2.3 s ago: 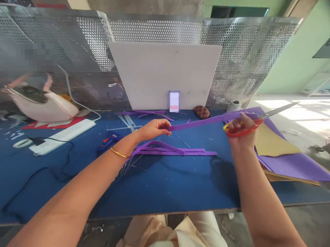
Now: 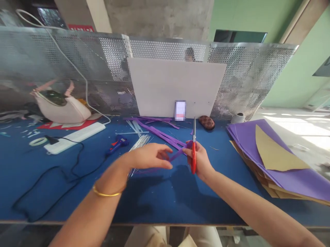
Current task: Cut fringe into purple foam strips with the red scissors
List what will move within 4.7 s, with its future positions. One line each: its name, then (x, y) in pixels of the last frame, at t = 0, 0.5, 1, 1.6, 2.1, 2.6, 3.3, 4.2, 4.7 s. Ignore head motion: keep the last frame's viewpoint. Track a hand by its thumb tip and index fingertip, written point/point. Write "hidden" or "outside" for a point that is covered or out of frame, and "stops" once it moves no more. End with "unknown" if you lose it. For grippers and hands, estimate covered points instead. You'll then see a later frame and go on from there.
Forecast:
red-handled scissors: (194, 149) (196, 150) (194, 149) (189, 156) stops
single purple foam strip: (174, 156) (182, 152) (171, 139) (166, 136) (171, 138) stops
left hand: (170, 168)/(172, 157) (182, 153)/(181, 158) (172, 142)/(172, 143) (167, 139)/(167, 140) (170, 141)/(170, 144) stops
right hand: (183, 148)/(188, 143) (184, 151)/(188, 145) (186, 154)/(187, 149) (181, 165)/(182, 151) stops

